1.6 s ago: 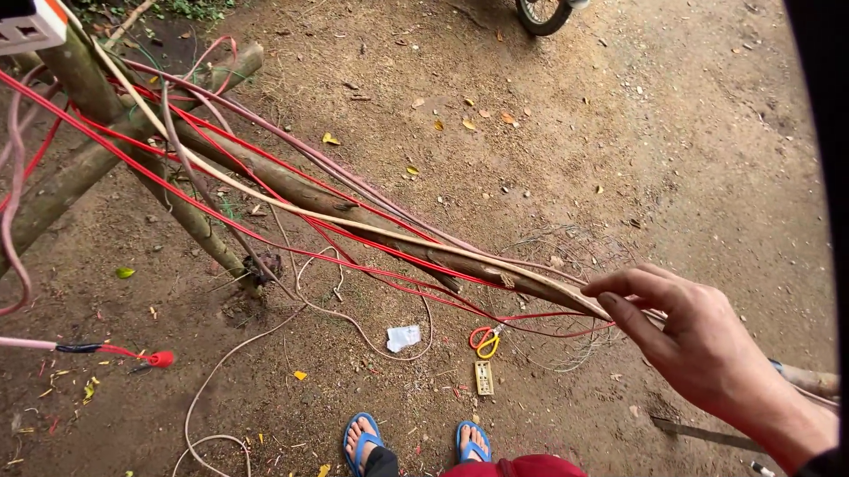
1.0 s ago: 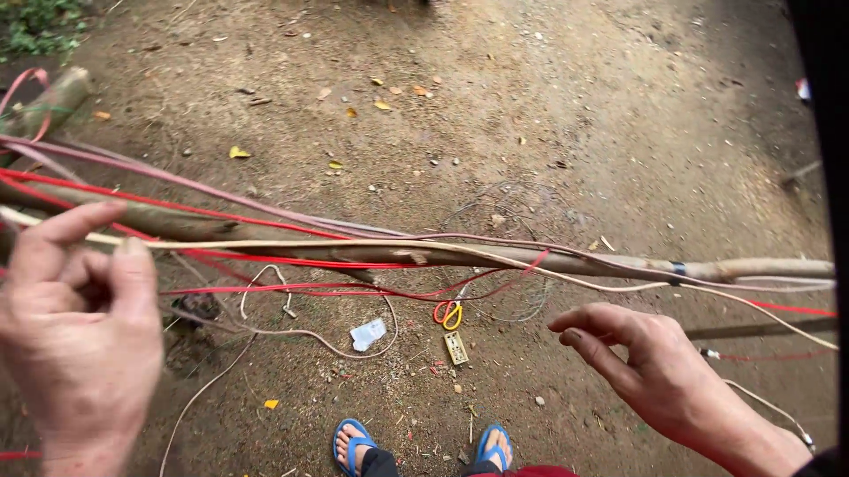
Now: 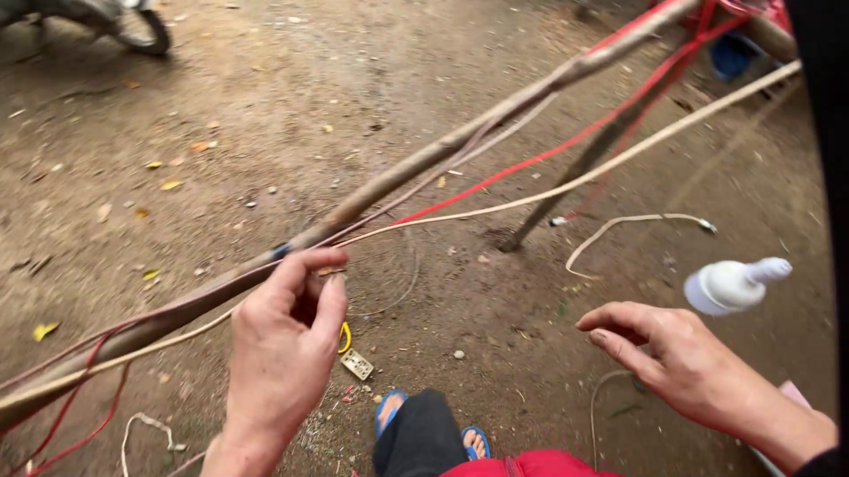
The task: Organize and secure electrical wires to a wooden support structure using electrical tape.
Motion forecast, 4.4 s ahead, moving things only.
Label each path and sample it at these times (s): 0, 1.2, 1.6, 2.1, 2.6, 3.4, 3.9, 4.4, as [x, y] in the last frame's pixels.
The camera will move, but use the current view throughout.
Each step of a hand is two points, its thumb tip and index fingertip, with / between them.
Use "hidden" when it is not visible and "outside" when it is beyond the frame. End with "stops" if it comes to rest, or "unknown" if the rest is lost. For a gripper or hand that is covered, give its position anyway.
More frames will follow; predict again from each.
pinkish-grey flat electrical cable: [424, 183] [520, 100] [539, 83] [544, 87] [569, 101] stops
left hand: [339, 282]/[350, 265] [580, 49]/[570, 58] [612, 27]/[621, 14] [643, 18]/[652, 13] [647, 20]/[658, 12] [645, 28]/[641, 35] [640, 32]/[639, 46] [649, 30]/[642, 46]
right hand: [597, 340]/[580, 333] [721, 59]/[706, 65] [700, 43]/[681, 52] [709, 41]/[689, 50] [684, 5]/[658, 23] [698, 24]/[672, 34] [775, 15]/[752, 42] outside

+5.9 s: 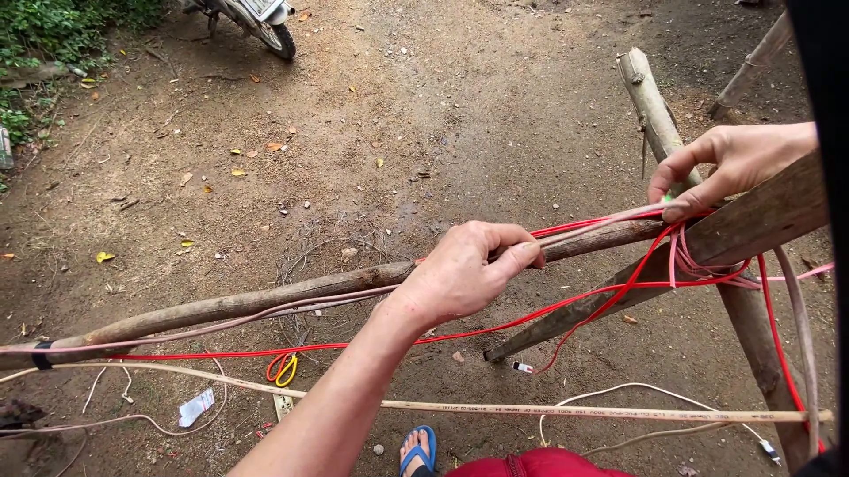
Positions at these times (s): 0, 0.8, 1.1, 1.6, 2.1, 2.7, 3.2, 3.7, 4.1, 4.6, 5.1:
pinkish-grey flat electrical cable: [541, 244] [533, 241] [528, 242] [532, 243] [549, 237] [550, 240] [566, 240] [569, 245] [568, 239] [558, 234] [521, 245]
left hand: [538, 250]/[539, 271] [527, 250]/[528, 276] [519, 252]/[518, 276] [531, 252]/[524, 259] [549, 248]/[526, 261] [547, 252]/[532, 254] [563, 254]/[557, 240] [568, 252]/[562, 238] [567, 251]/[561, 237] [569, 245]/[562, 229] [531, 263]/[531, 240]
right hand: [673, 212]/[658, 213] [670, 211]/[656, 215] [666, 213]/[661, 215] [670, 206]/[658, 208] [671, 205]/[658, 204] [667, 195]/[657, 208] [672, 213]/[660, 211] [667, 190]/[652, 207] [664, 194]/[635, 207] [662, 198]/[636, 207] [656, 193]/[630, 203]

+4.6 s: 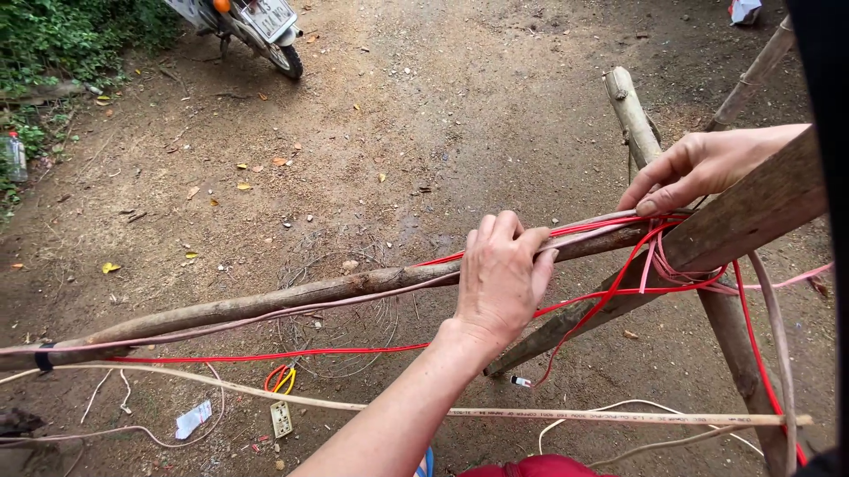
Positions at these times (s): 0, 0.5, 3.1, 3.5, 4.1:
pinkish-grey flat electrical cable: [549, 245] [513, 257] [195, 337] stops
left hand: [555, 253]/[548, 238] [519, 271]/[518, 248] unknown

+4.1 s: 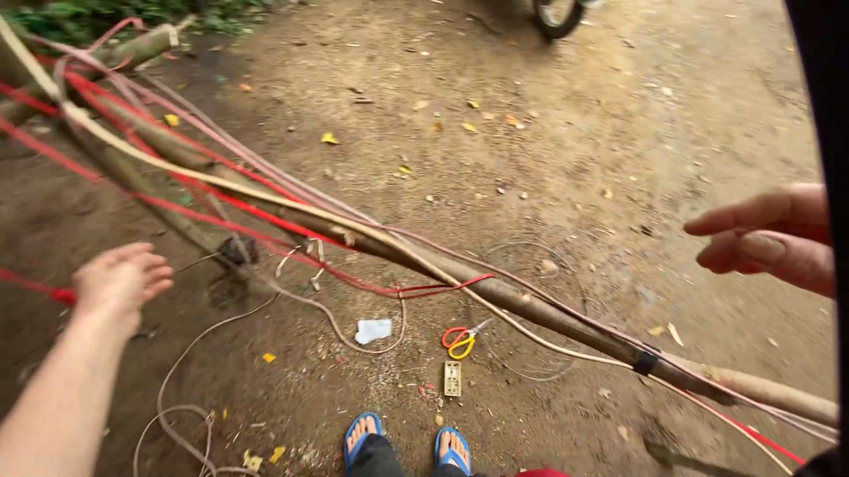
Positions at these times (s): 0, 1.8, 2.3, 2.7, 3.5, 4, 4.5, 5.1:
long grey-brown electrical cable: [166, 219] hidden [371, 382] [374, 376] [631, 429] outside outside outside
right hand: [751, 242]/[699, 225] [405, 382]/[397, 372] [401, 451]/[401, 412] [473, 449]/[485, 458] outside outside outside outside

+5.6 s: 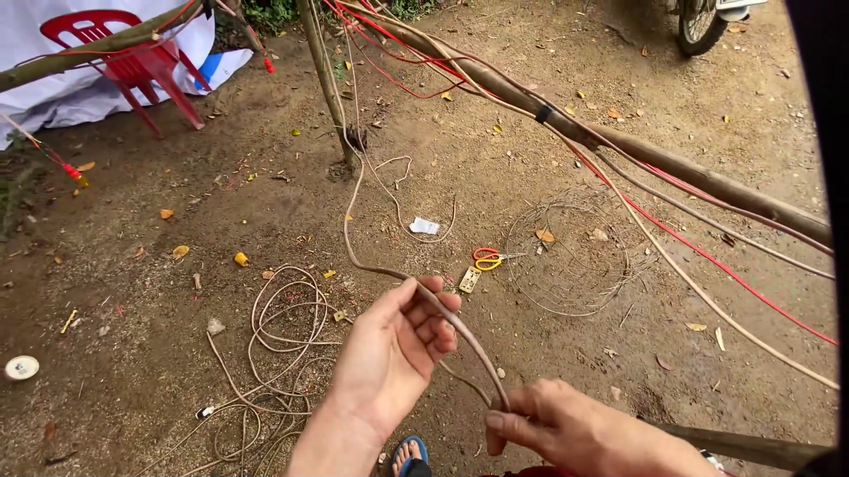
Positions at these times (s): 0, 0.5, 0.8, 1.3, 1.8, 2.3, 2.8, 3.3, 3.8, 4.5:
long grey-brown electrical cable: [464, 331] [531, 354] [474, 332] [419, 328] [372, 303] [369, 331] [420, 360] [265, 300] [261, 338] [372, 342]
left hand: [412, 284]/[437, 282] outside/[553, 432] [524, 376]/[548, 407] [331, 261]/[350, 267] [102, 273]/[92, 272] [353, 295]/[377, 306] [430, 324]/[478, 348] [104, 254]/[96, 237] [245, 297]/[274, 306] [388, 331]/[414, 321]
right hand: [486, 423]/[494, 453] [500, 328]/[495, 376] [477, 286]/[438, 304] [483, 423]/[494, 432] [624, 426]/[633, 448] [514, 353]/[520, 396] [448, 401]/[460, 414] [568, 401]/[569, 416] [559, 388]/[560, 408] [446, 408]/[458, 408]

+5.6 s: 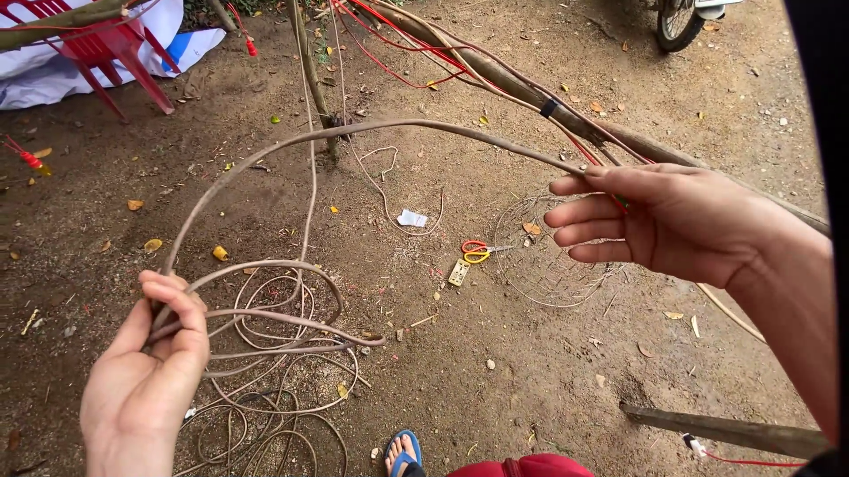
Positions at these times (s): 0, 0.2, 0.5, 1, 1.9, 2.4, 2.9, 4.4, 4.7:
long grey-brown electrical cable: [245, 278] [252, 293] [298, 335] [341, 348] [441, 440] outside outside [439, 471] outside
left hand: [151, 296]/[163, 269] [167, 303]/[177, 275] [251, 322]/[270, 302] [380, 345]/[405, 337] outside outside outside outside outside
right hand: [590, 178]/[555, 195] [568, 227]/[531, 242] [574, 347]/[562, 361] [587, 400]/[580, 383] [480, 438]/[482, 445] outside outside [413, 336]/[417, 320] [410, 289]/[392, 298]

